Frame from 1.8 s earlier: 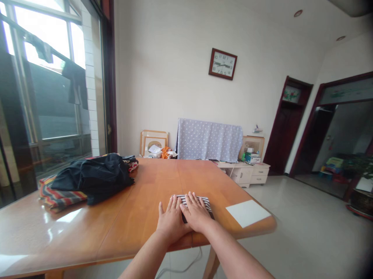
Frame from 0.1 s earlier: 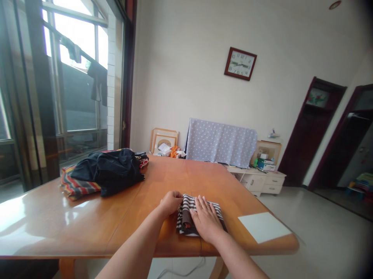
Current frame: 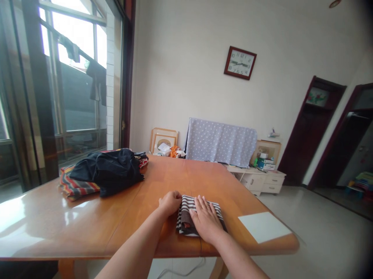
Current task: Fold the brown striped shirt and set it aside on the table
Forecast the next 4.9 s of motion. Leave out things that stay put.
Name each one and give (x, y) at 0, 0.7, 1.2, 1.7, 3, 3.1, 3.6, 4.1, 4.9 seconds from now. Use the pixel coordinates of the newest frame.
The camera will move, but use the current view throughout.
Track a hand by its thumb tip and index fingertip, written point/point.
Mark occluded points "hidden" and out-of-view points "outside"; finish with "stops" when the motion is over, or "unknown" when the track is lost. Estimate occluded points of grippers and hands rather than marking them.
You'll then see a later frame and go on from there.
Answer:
brown and white striped shirt: (199, 215) (200, 216) (200, 216) (201, 215) (202, 214) (203, 214) (208, 214) (206, 216) (203, 214)
left hand: (182, 200)/(182, 202) (181, 200)/(184, 198) (181, 203)/(184, 199) (180, 202)/(183, 199) (183, 190)/(184, 192) (190, 189)/(191, 193) (202, 196)/(206, 204) (204, 213)/(203, 200) (205, 215)/(203, 203)

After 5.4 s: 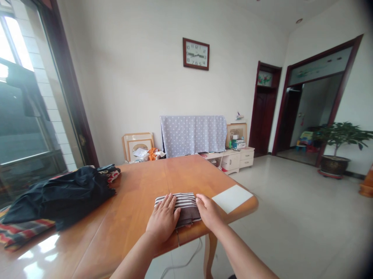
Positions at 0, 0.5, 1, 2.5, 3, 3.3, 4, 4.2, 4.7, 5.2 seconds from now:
brown and white striped shirt: (180, 209) (179, 210) (177, 212) (175, 210) (181, 203) (178, 215) (180, 231) (183, 223) (182, 212) (183, 213)
left hand: (178, 211)/(177, 198) (180, 211)/(178, 200) (183, 230)/(176, 208) (180, 228)/(176, 208) (171, 208)/(174, 197) (174, 200)/(178, 195) (167, 200)/(172, 207) (156, 193)/(165, 204) (168, 196)/(168, 200) (169, 196)/(168, 202)
right hand: (199, 199)/(196, 195) (202, 215)/(196, 206) (203, 223)/(194, 208) (196, 209)/(191, 206) (195, 195)/(193, 192) (204, 191)/(198, 185) (190, 205)/(187, 202) (192, 201)/(191, 201) (192, 193)/(191, 199) (194, 191)/(196, 196)

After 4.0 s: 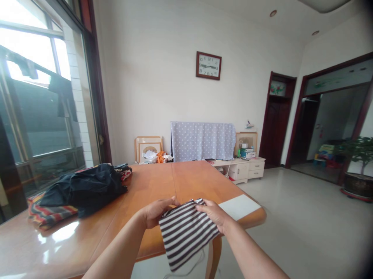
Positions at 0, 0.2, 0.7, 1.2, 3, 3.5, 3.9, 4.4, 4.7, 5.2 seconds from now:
brown and white striped shirt: (186, 231) (189, 224) (188, 214) stops
left hand: (176, 199)/(180, 207) (166, 192)/(174, 204) (176, 196)/(175, 201) (177, 197)/(176, 203) (183, 203)/(181, 196) (188, 210)/(185, 202) (189, 210)/(186, 202) (189, 209)/(186, 202) (185, 209)/(186, 202) (173, 194)/(179, 195)
right hand: (197, 208)/(194, 205) (198, 204)/(197, 205) (199, 197)/(197, 203) (201, 195)/(202, 200) (176, 212)/(169, 202) (190, 210)/(190, 202) (190, 209)/(191, 201) (199, 206)/(199, 199) (186, 228)/(185, 210) (192, 233)/(182, 211)

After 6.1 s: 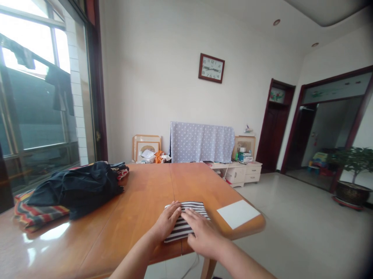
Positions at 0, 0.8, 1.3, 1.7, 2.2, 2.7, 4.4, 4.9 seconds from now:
brown and white striped shirt: (186, 220) (184, 220) (186, 216) (191, 201) (197, 187) (198, 183) (200, 166) (200, 167)
left hand: (181, 209)/(184, 206) (171, 214)/(168, 205) (169, 239)/(175, 210) (180, 218)/(183, 196) (191, 198)/(189, 184) (188, 189)/(184, 183) unknown
right hand: (192, 236)/(182, 214) (199, 229)/(197, 213) (200, 232)/(189, 215) (203, 213)/(195, 201) (204, 197)/(199, 185) (199, 192)/(193, 181) (193, 170)/(193, 167) (192, 171)/(191, 168)

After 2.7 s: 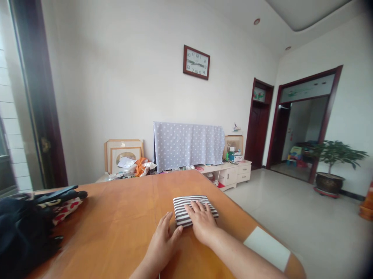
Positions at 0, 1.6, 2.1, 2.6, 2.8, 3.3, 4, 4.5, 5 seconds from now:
brown and white striped shirt: (194, 209) (193, 179) (193, 180) (193, 179) (194, 184) stops
right hand: (197, 225)/(186, 205) (185, 185)/(184, 180) (183, 186)/(182, 182) (178, 192)/(180, 185) (173, 199)/(174, 194) (176, 210)/(172, 211) (174, 213)/(171, 219) (171, 217)/(169, 226) (167, 222)/(167, 229)

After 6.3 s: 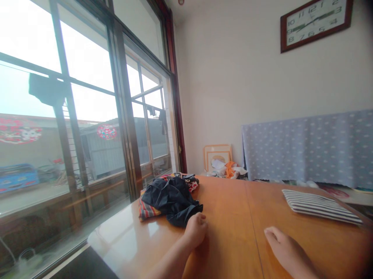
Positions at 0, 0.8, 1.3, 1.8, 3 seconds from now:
dark navy garment: (173, 201) (196, 221) (215, 234) (221, 239) (227, 242)
left hand: (204, 222)/(204, 219) (232, 236)/(229, 236) (203, 208)/(202, 207) (216, 218)/(216, 221) (224, 238)/(213, 212)
right hand: (266, 232)/(267, 241) (266, 233)/(270, 244) (261, 232)/(263, 242) (249, 246)/(244, 238) (253, 229)/(252, 237)

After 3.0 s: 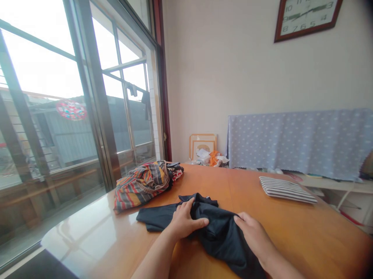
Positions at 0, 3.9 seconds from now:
dark navy garment: (209, 229) (176, 184)
multicolored orange striped garment: (142, 184) (126, 190)
left hand: (207, 227)/(197, 201) (140, 184)/(138, 180)
right hand: (235, 216)/(233, 223) (157, 205)/(155, 206)

